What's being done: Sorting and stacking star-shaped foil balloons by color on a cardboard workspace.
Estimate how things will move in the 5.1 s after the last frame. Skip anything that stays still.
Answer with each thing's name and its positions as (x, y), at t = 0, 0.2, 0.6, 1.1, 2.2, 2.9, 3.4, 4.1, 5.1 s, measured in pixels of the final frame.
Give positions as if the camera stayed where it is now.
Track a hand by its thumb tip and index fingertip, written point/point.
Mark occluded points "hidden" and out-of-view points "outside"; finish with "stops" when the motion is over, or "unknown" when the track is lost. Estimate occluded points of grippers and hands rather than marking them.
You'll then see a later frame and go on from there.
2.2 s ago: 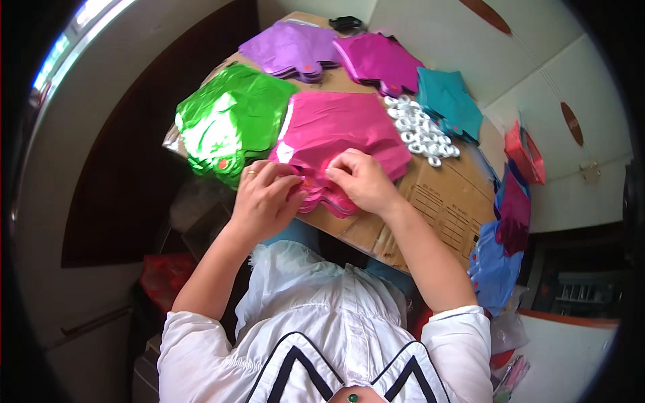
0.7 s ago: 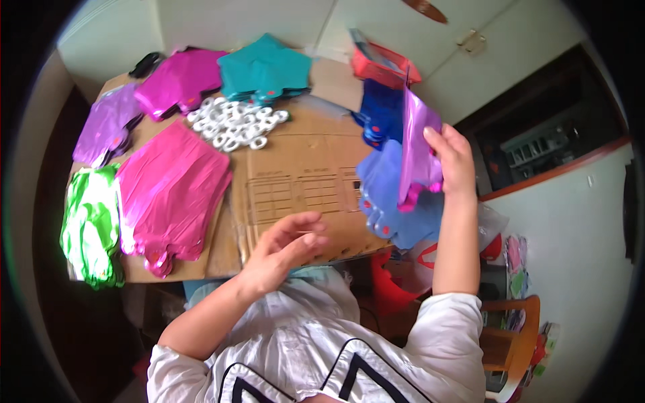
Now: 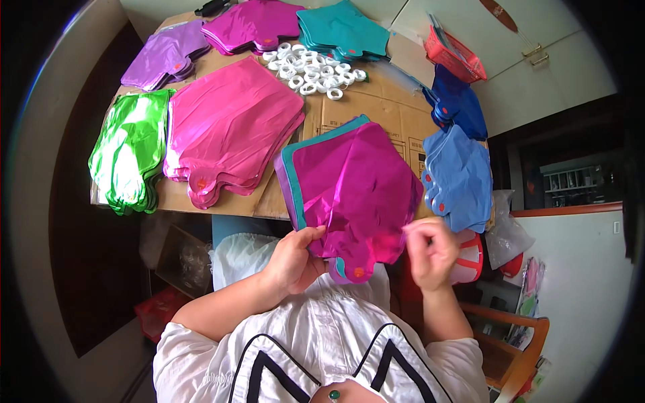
magenta-topped bunch of mixed-color foil balloons: (353, 196) (355, 215) (351, 232) (354, 226) (354, 215) (353, 210) (353, 216) (363, 249) (345, 204)
left hand: (320, 225)/(339, 223) (320, 243)/(341, 242) (310, 272)/(346, 266) (317, 279)/(339, 275) (326, 272)/(329, 269) (331, 264)/(334, 262) (338, 262)/(341, 259) (293, 255)/(303, 226) (329, 232)/(345, 242)
right hand: (405, 234)/(413, 226) (419, 233)/(413, 231) (395, 242)/(394, 228) (397, 238)/(398, 232) (416, 186)/(403, 178) (370, 127)/(376, 140) (375, 141)/(377, 141) (424, 179)/(424, 171) (370, 245)/(363, 242)

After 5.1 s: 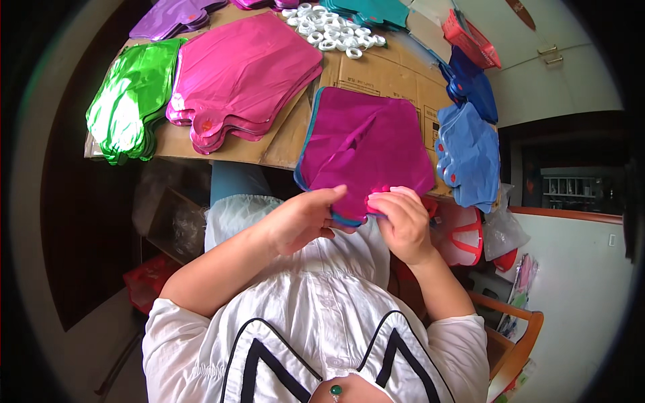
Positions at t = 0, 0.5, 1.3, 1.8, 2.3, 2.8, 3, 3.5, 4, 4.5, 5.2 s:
magenta-topped bunch of mixed-color foil balloons: (365, 151) (380, 138) (375, 134) (420, 130) (447, 110) (446, 111) (444, 114) (396, 129) (489, 73) (456, 127) (441, 108)
pink star foil balloon: (244, 76) (244, 76) (244, 76) (244, 76) (242, 74) (239, 62) (240, 60) (243, 58) (246, 56) (243, 56) (240, 47)
left hand: (341, 187)/(356, 201) (337, 169)/(339, 143) (344, 190)/(352, 180) (213, 143)/(218, 121) (195, 138)/(206, 125) (201, 107)/(201, 102) (207, 103)/(205, 90) (206, 102)/(218, 78) (204, 96)/(216, 69) (199, 99)/(212, 67) (211, 97)/(216, 58)
right hand: (381, 207)/(375, 202) (392, 184)/(392, 178) (389, 194)/(392, 186) (441, 171)/(446, 158) (479, 149)/(483, 133) (480, 152)/(483, 135) (474, 156)/(480, 140) (410, 187)/(408, 177) (546, 94)/(549, 88) (457, 171)/(459, 161) (228, 93)/(238, 73)

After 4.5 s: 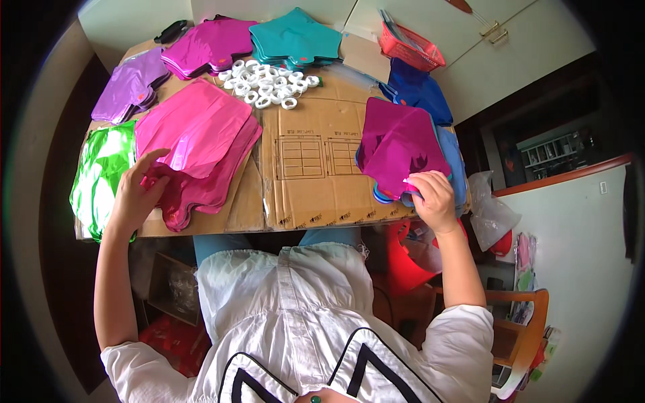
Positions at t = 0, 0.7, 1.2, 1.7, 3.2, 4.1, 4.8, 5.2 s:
pink star foil balloon: (193, 128) (186, 123) (190, 133) (339, 40) (283, 182) (283, 182) (283, 182) (266, 227)
green star foil balloon: (101, 173) (101, 173) (101, 173) (101, 173) (95, 186) (137, 76) (295, 142) (282, 165)
left hand: (162, 180)/(166, 150) (171, 178)/(167, 142) (183, 185)/(182, 158) (179, 191)/(178, 161) (108, 229)/(107, 220) (106, 221)/(99, 207) (277, 249)/(283, 245) (280, 227)/(301, 236)
right hand: (415, 189)/(412, 180) (183, 176)/(188, 154) (194, 113)/(202, 118) (369, 105)/(357, 82) (127, 195)/(122, 189) (175, 9)/(186, 8) (319, 202)/(310, 187) (308, 219)/(297, 204)

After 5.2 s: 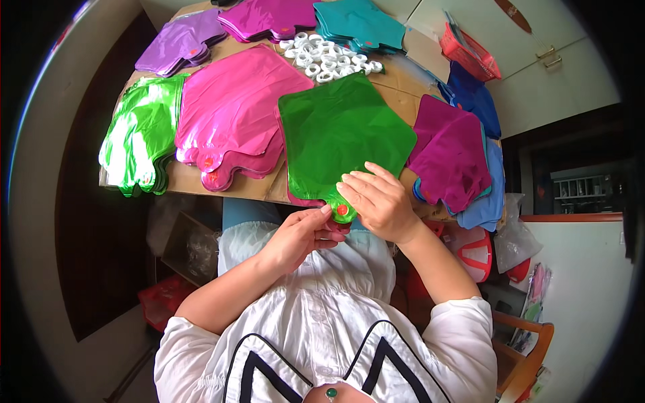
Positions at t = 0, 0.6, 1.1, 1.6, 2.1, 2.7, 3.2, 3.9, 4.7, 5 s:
magenta-topped bunch of mixed-color foil balloons: (450, 154) (450, 154) (450, 154) (450, 154) (456, 150) (464, 128) (486, 127) (400, 157) (411, 148) (439, 143)
pink star foil balloon: (307, 201) (289, 190) (349, 188) (405, 187) (410, 188) (421, 169) (408, 167) stops
green star foil balloon: (345, 139) (348, 144) (345, 155) (361, 157) (367, 158) (365, 150) (324, 144) stops
left hand: (323, 205)/(341, 218) (326, 210)/(338, 217) (335, 209)/(351, 214) (336, 213)/(346, 221) (338, 212)/(348, 221) (342, 211)/(351, 222) (327, 241)/(340, 253) (365, 162)/(378, 163) (373, 168)/(397, 172) (326, 243)/(330, 246)
right hand: (353, 201)/(345, 184) (346, 227)/(343, 213) (346, 242)/(337, 231) (405, 239)/(409, 214) (431, 189)/(431, 173) (478, 154)/(479, 153) (511, 136)/(507, 130) (400, 222)/(402, 209) (429, 201)/(433, 194) (466, 180)/(465, 177)

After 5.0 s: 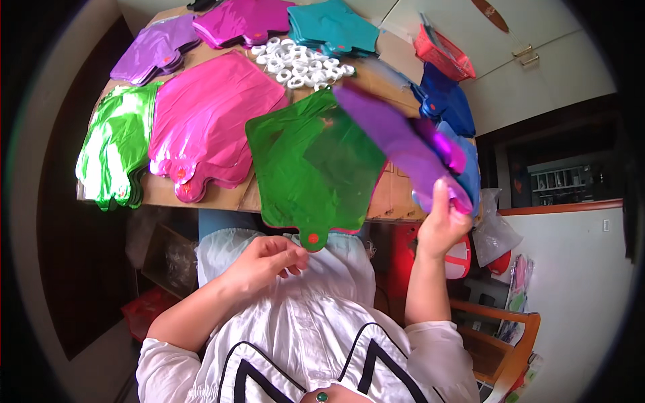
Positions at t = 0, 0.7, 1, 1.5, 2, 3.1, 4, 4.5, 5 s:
magenta-topped bunch of mixed-color foil balloons: (411, 146) (359, 144) (340, 141) (318, 157) (316, 159) (324, 158) (323, 162) (329, 161) (330, 162)
green star foil balloon: (314, 166) (305, 175) (300, 180) (283, 202) (285, 205) (292, 210) (286, 213) (270, 174) (268, 173)
left hand: (302, 250)/(307, 252) (302, 238)/(303, 252) (295, 233)/(305, 239) (303, 226)/(316, 230) (311, 221)/(324, 226) (317, 229)/(328, 230) (322, 233)/(332, 233) (310, 227)/(332, 226) (329, 219)/(345, 223)
right hand: (440, 182)/(439, 178) (401, 182)/(405, 173) (386, 186)/(389, 177) (351, 211)/(351, 197) (345, 214)/(344, 198) (355, 213)/(355, 197) (353, 219)/(347, 202) (321, 262)/(333, 201) (332, 268)/(333, 218)

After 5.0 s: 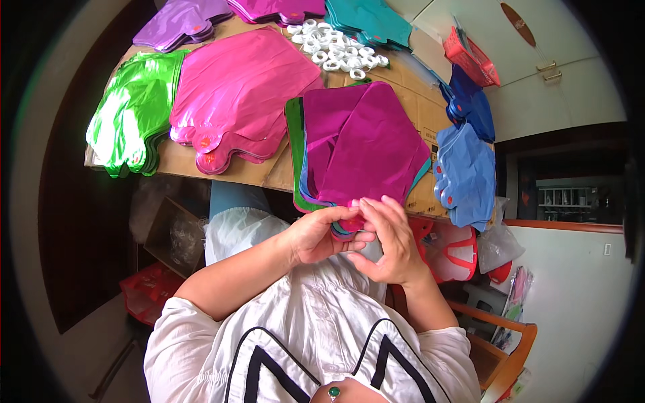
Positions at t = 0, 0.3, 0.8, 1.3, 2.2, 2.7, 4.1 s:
magenta-topped bunch of mixed-color foil balloons: (363, 146) (361, 157) (355, 193) (359, 200) (365, 175) (365, 185) (367, 158)
green star foil balloon: (295, 151) (293, 151) (289, 166) (302, 166) (313, 163) (303, 160) hidden
left hand: (353, 205)/(368, 211) (349, 213)/(355, 225) (320, 242)/(312, 262) (318, 259)/(329, 264) (317, 238)/(325, 230) (341, 243)/(349, 249) (355, 213)/(368, 219)
right hand: (352, 255)/(360, 203) (390, 238)/(394, 213) (436, 211)/(426, 210) (406, 212)/(400, 197) (397, 93)/(392, 100) (388, 108)/(387, 113) (368, 229)/(369, 214)

